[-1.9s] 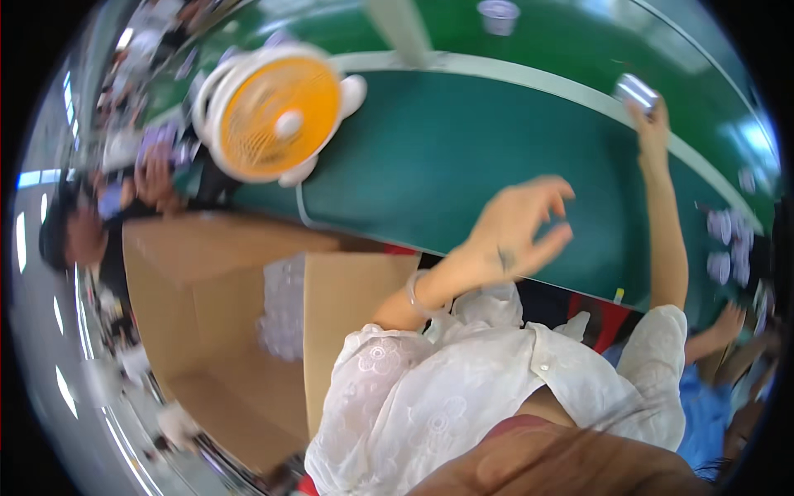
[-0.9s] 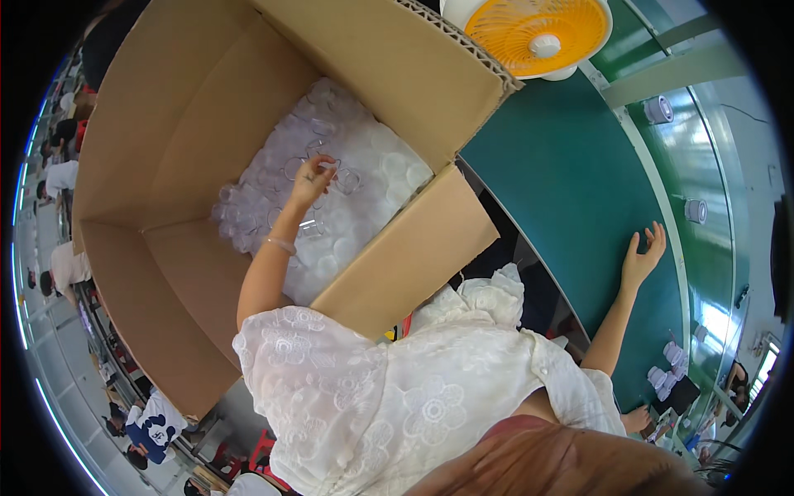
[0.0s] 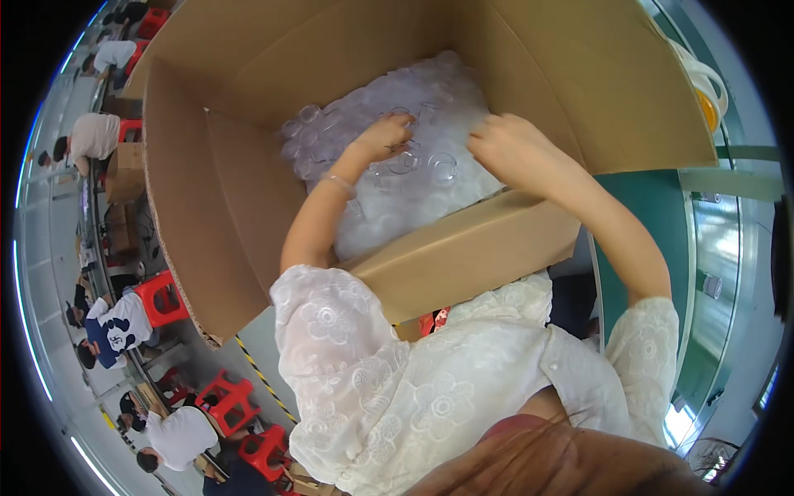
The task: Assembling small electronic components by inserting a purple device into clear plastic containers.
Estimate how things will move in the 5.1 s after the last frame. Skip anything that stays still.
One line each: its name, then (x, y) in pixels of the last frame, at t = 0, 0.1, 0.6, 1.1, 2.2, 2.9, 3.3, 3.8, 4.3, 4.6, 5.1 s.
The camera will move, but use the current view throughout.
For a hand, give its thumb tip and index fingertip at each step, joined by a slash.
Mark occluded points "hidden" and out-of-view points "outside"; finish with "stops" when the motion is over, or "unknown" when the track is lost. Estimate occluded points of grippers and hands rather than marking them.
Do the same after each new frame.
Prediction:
bunch of clear plastic containers: (397, 153) (404, 149) (396, 155) (378, 194) (375, 187) (318, 136) (627, 304) (639, 174) (655, 206) stops
bunch of clear plastic containers: hidden hidden (436, 120) (454, 91) (462, 106) (527, 228) (668, 216) (667, 209) (681, 221) stops
left hand: (405, 146)/(404, 138) (414, 147)/(414, 141) (390, 149)/(403, 126) (379, 189)/(405, 172) (370, 183)/(374, 177) (304, 154)/(313, 140) (595, 313)/(611, 311) (633, 189)/(643, 193) (610, 309)/(637, 297) (370, 122)/(381, 126) (382, 129)/(367, 108)
right hand: (485, 157)/(485, 153) (459, 136)/(458, 132) (442, 140)/(437, 141) (459, 96)/(436, 86) (469, 110)/(461, 109) (556, 261)/(544, 243) (664, 221)/(665, 214) (660, 220)/(670, 188) (682, 272)/(690, 246) (460, 184)/(456, 173) (456, 85)/(448, 63)

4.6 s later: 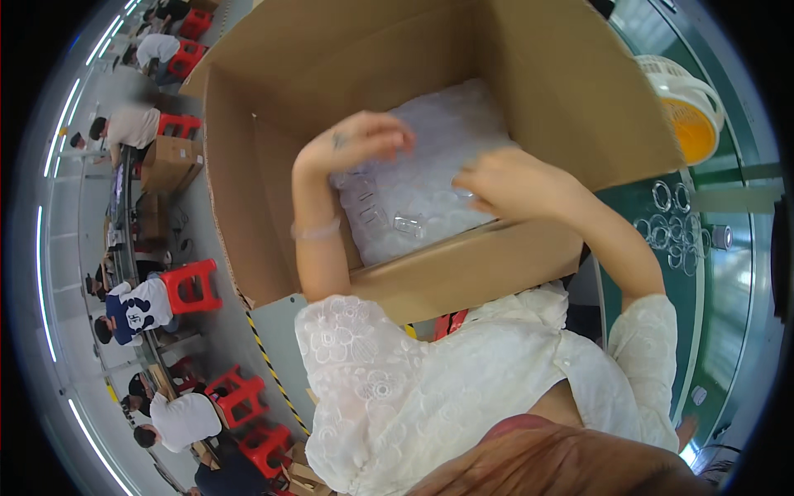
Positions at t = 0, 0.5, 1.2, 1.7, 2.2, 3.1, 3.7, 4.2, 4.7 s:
bunch of clear plastic containers: hidden hidden (376, 143) (400, 163) (411, 194) (407, 156) (533, 306) (638, 253) (646, 263)
bunch of clear plastic containers: hidden hidden (472, 123) (456, 123) (463, 145) (441, 86) (667, 317) (668, 241) (676, 262)
left hand: (400, 142)/(409, 146) (411, 148)/(398, 128) (383, 131)/(382, 133) (396, 143)/(407, 131) (409, 184)/(409, 185) (407, 157)/(398, 150) (534, 334)/(536, 292) (637, 252)/(647, 251) (696, 352)/(708, 339)
right hand: (475, 200)/(473, 190) (481, 109)/(473, 87) (457, 114)/(453, 111) (438, 111)/(437, 108) (458, 142)/(458, 142) (449, 97)/(443, 87) (667, 328)/(671, 321) (673, 267)/(687, 258) (674, 303)/(683, 289)

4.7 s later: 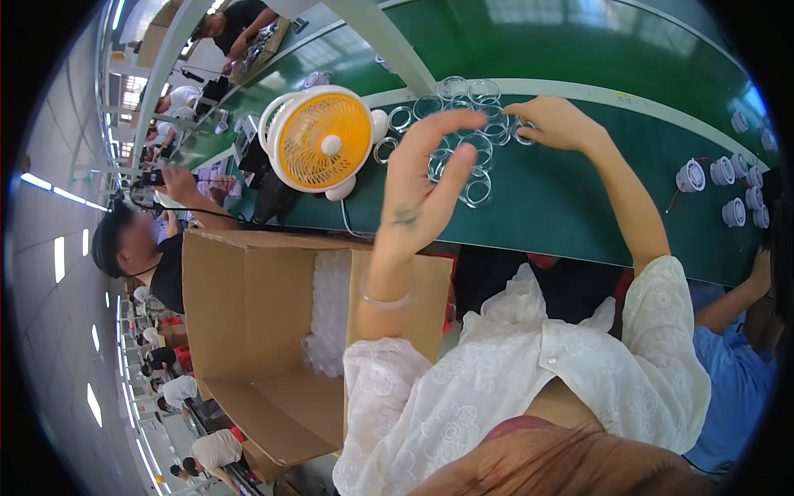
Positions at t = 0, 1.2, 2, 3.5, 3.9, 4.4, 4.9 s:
purple device with red wire: (690, 176) (690, 176) (629, 124) (612, 123) (611, 123) (612, 126) (588, 141)
clear plastic container: (524, 129) (539, 143) (513, 132) (561, 130) (566, 134) (558, 127) (561, 137)
left hand: (476, 159)/(480, 123) (299, 374)/(310, 404) (533, 152)/(533, 124) (572, 151)/(549, 121) (570, 154)/(566, 127) (563, 148)/(556, 114) (565, 143)/(560, 144)
right hand: (524, 131)/(510, 114) (693, 451)/(665, 468) (618, 140)/(642, 93) (629, 122)/(596, 136) (608, 139)/(617, 105) (612, 144)/(603, 113) (584, 161)/(592, 127)

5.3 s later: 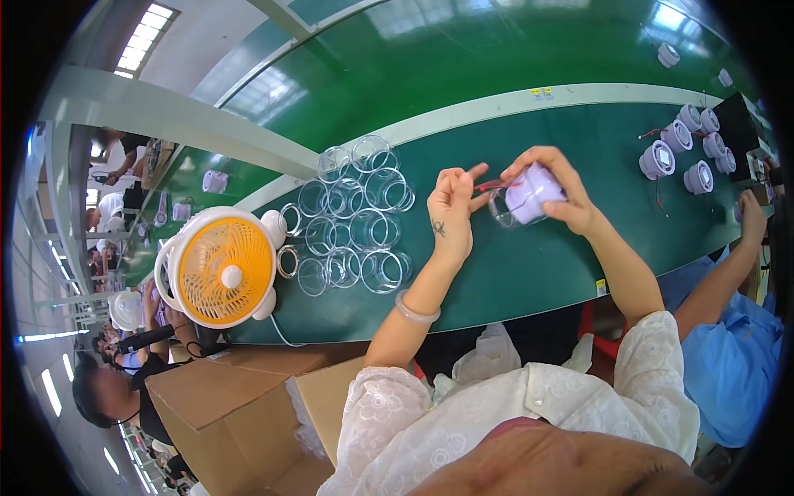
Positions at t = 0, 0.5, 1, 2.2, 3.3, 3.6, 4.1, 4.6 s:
purple device with red wire: (535, 192) (534, 219) (535, 222) (543, 147) (525, 64) stops
clear plastic container: (515, 203) (531, 218) (533, 222) (542, 145) (525, 68) stops
purple device with red wire: (656, 160) (656, 160) (656, 160) (656, 160) (657, 160) (571, 157) (545, 196) (526, 155)
clear plastic container: hidden (388, 191) (388, 191) (388, 191) (473, 171) (463, 176) stops
left hand: (472, 179)/(476, 185) (546, 246)/(523, 197) (545, 250)/(515, 192) (424, 191)/(431, 159) (489, 189)/(454, 148) (479, 193)/(443, 154) (480, 194)/(448, 154) (474, 193)/(438, 159)
right hand: (547, 208)/(523, 161) (547, 178)/(512, 169) (566, 190)/(511, 186) (556, 136)/(525, 169) (649, 169)/(657, 138) (560, 172)/(564, 107) (571, 184)/(521, 133) (552, 150)/(526, 136)

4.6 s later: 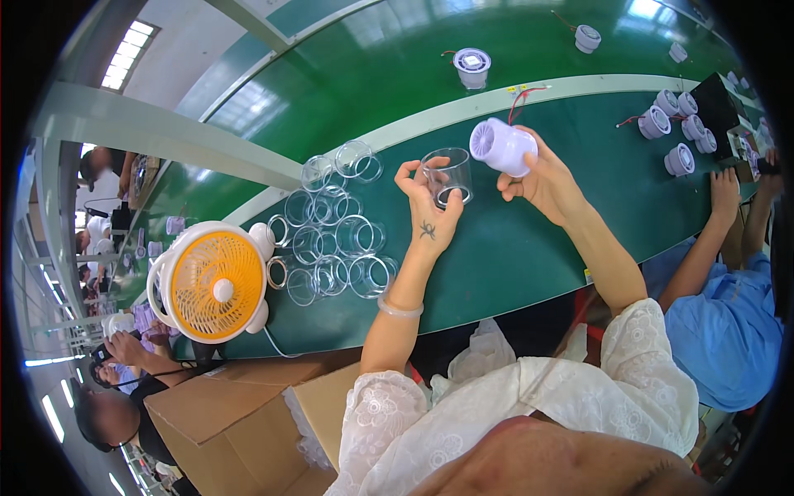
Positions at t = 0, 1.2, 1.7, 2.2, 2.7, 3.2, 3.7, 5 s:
purple device with red wire: (654, 122) (654, 122) (654, 122) (654, 122) (654, 122) (654, 122) (654, 122) (667, 104)
purple device with red wire: (504, 148) (512, 150) (492, 179) (501, 179) (511, 209) (509, 206) (496, 148) (389, 81)
clear plastic container: (448, 177) (448, 170) (472, 183) (491, 186) (508, 209) (508, 206) (491, 147) (390, 85)
clear plastic container: hidden hidden hidden hidden (359, 235) (359, 235) (359, 235) (481, 198)
left hand: (458, 191)/(420, 160) (464, 189)/(443, 153) (474, 187)/(469, 187) (503, 221)/(478, 170) (524, 233)/(489, 187) (529, 232)/(496, 183) (487, 210)/(459, 167) (491, 222)/(506, 199)
right hand: (531, 143)/(505, 131) (526, 169)/(502, 141) (511, 189)/(494, 156) (531, 189)/(505, 145) (516, 160)/(492, 170) (544, 211)/(495, 152) (525, 144)/(499, 127) (633, 112)/(640, 89)

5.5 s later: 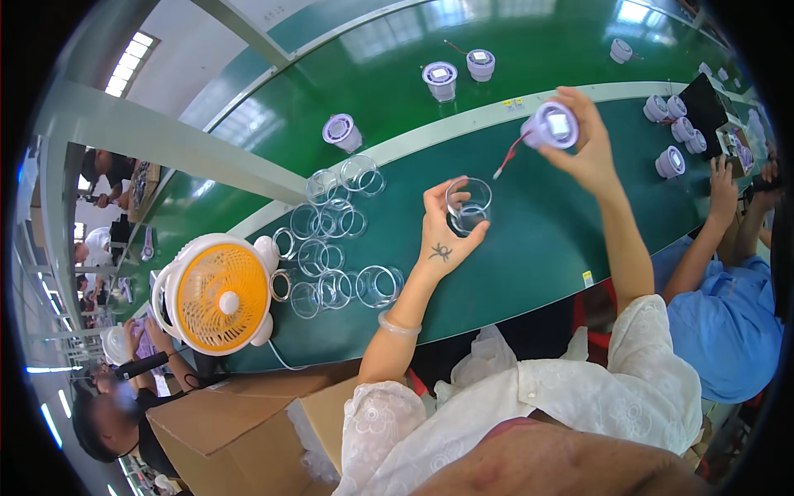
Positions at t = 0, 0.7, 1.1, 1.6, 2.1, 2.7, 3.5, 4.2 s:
purple device with red wire: (551, 128) (529, 174) (539, 163) (532, 153) (519, 179) (493, 207) (493, 221) (499, 234)
clear plastic container: (468, 205) (470, 210) (472, 214) (473, 210) (463, 197) (465, 214) (491, 222) (498, 234)
right hand: (543, 147)/(557, 93) (547, 188)/(530, 131) (567, 142)/(517, 148) (542, 146)/(512, 164) (516, 197)/(501, 169) (500, 231)/(487, 188) (524, 223)/(499, 190) (546, 234)/(481, 196)

